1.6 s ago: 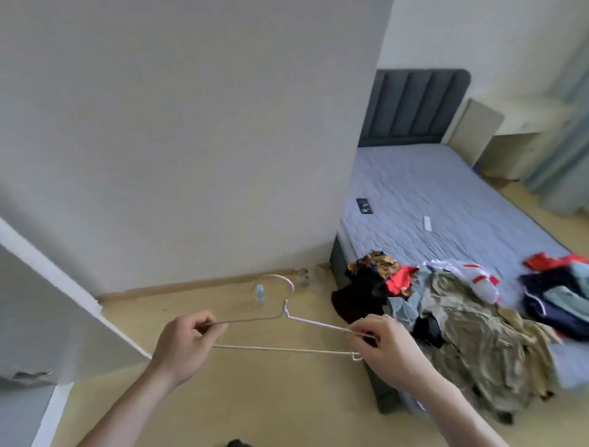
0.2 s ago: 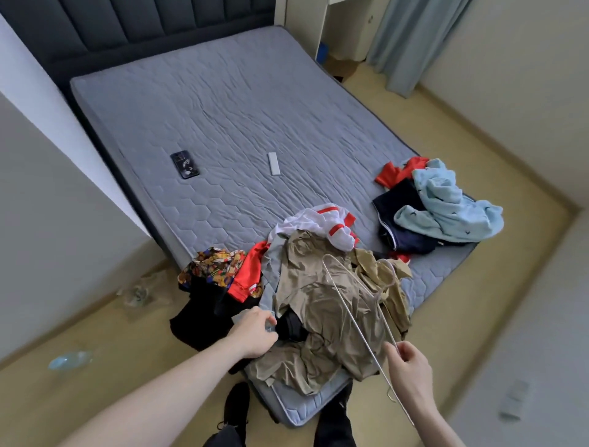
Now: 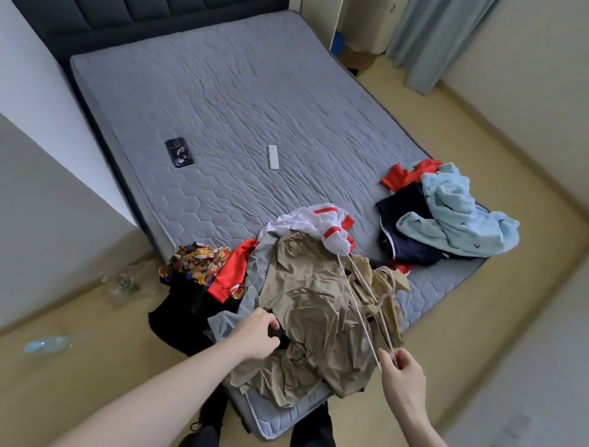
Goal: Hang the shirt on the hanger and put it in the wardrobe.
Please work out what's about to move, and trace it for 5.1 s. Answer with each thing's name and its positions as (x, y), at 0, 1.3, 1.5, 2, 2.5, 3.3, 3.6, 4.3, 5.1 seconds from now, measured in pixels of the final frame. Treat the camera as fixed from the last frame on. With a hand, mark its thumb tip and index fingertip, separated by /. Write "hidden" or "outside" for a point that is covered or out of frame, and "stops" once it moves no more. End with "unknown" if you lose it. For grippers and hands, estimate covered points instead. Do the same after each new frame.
white wire hanger: (373, 313) (382, 273) (339, 296) (177, 409) hidden (302, 355) (347, 296) outside outside
taupe long-sleeved shirt: (308, 323) (346, 354) outside outside outside outside outside outside outside
left hand: (278, 336)/(278, 327) (338, 327)/(348, 323) (354, 440)/(363, 424) outside outside outside unknown
right hand: (384, 355)/(397, 372) (379, 340)/(394, 317) (336, 394)/(348, 338) outside unknown

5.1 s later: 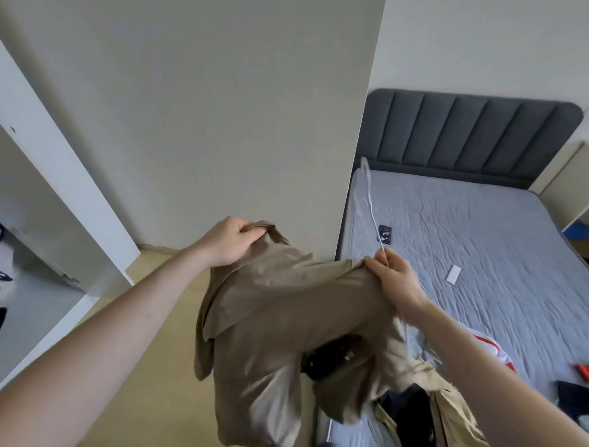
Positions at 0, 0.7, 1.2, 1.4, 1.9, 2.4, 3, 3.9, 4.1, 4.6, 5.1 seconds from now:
white wire hanger: (379, 240) (370, 194) (357, 204) (376, 217) (379, 260) (383, 214) (380, 208) (380, 256) (368, 275) (356, 261) (339, 260)
taupe long-sleeved shirt: (290, 323) (332, 302) (362, 346) (361, 341) (321, 333) (337, 321) (368, 334) (274, 311) (258, 307) (272, 297) (299, 296)
left hand: (263, 227)/(256, 249) (281, 235)/(278, 228) (369, 281)/(362, 281) (372, 288)/(349, 290) (341, 233)/(327, 251) (300, 225)/(286, 246) (347, 264)/(350, 264) (286, 210)/(274, 227) (271, 211)/(259, 224) (271, 194)/(265, 207) (326, 201)/(317, 215)
right hand: (364, 258)/(385, 266) (368, 216)/(394, 224) (360, 226)/(382, 236) (381, 238)/(409, 244) (347, 298)/(375, 293) (364, 257)/(398, 256) (376, 266)/(396, 261) (430, 272)/(413, 287) (424, 280)/(408, 294) (411, 274)/(399, 290) (372, 277)/(364, 307)

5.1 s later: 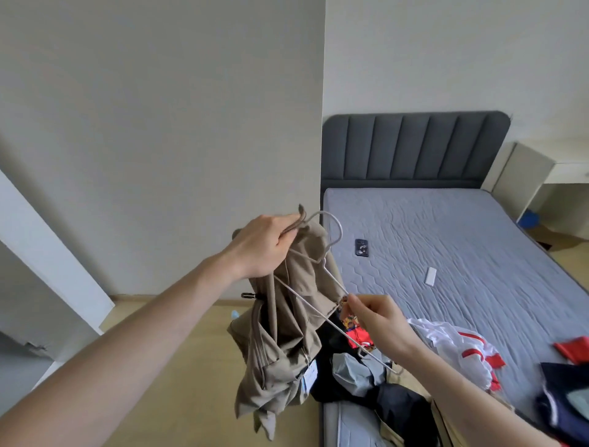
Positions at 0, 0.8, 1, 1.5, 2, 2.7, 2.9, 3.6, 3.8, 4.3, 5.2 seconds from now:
white wire hanger: (315, 281) (332, 264) (341, 243) (347, 202) (286, 221) (264, 169) (255, 147) (286, 160) (272, 172) (143, 203) outside
taupe long-sleeved shirt: (281, 323) (282, 294) (284, 289) (276, 289) (268, 288) (271, 254) (275, 254) (303, 267) (301, 270) (200, 295) outside
left hand: (294, 228)/(287, 241) (290, 221)/(278, 224) (289, 201)/(277, 211) (285, 168)/(274, 178) (232, 198)/(221, 208) (223, 190)/(222, 201) (222, 184)/(214, 204) (242, 193)/(242, 202) (236, 204)/(234, 218) (101, 250)/(101, 247) outside
right hand: (348, 293)/(345, 322) (356, 278)/(357, 306) (425, 256)/(405, 247) (312, 301)/(311, 294) (393, 231)/(379, 222) (329, 192)/(317, 192) (302, 261)/(302, 257) (352, 195)/(361, 216) (335, 204)/(343, 224) (228, 234)/(246, 245) outside

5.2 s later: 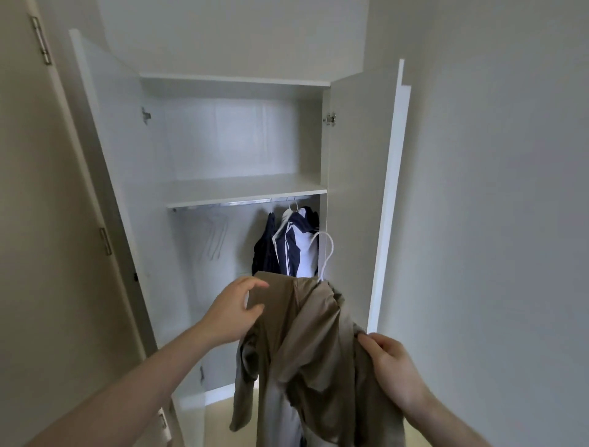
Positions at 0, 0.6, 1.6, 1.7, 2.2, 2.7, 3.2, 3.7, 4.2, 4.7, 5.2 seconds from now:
white wire hanger: (322, 272) (281, 228) (258, 209) (257, 208) (260, 205) hidden hidden hidden hidden hidden hidden
taupe long-sleeved shirt: (313, 359) (282, 285) (249, 252) (249, 253) (256, 248) (257, 252) (258, 258) (265, 319) stops
left hand: (262, 303)/(267, 285) (245, 242)/(246, 231) (223, 194)/(223, 188) (224, 193)/(223, 189) (224, 194)/(218, 192) stops
right hand: (359, 331)/(351, 353) (303, 265)/(296, 277) (260, 238)/(258, 239) (260, 236)/(259, 237) (264, 224)/(260, 227) (264, 219)/(262, 223) (266, 225)/(267, 230) (262, 229)/(267, 226) (220, 235)/(225, 239) (219, 241)/(217, 245) (213, 241)/(214, 242)

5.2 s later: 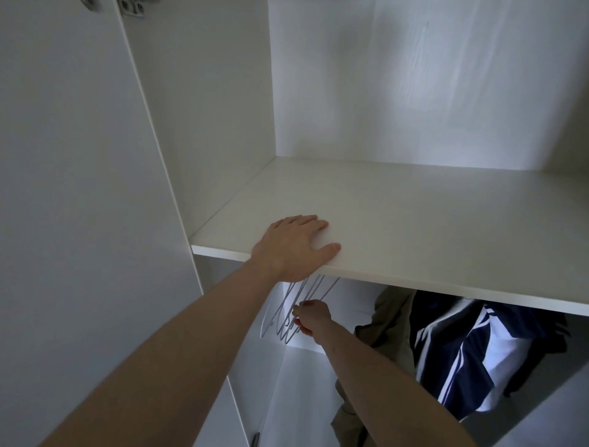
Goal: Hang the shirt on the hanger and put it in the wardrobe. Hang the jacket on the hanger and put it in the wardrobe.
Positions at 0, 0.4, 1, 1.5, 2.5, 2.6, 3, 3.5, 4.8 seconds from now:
white wire hanger: (313, 300) (328, 302) (365, 343) outside hidden hidden hidden hidden hidden
left hand: (336, 242)/(325, 218) (336, 242)/(325, 218) (335, 243)/(322, 222) (327, 246)/(323, 238) unknown
right hand: (296, 310)/(299, 308) (323, 307)/(318, 304) (356, 356)/(348, 355) outside unknown

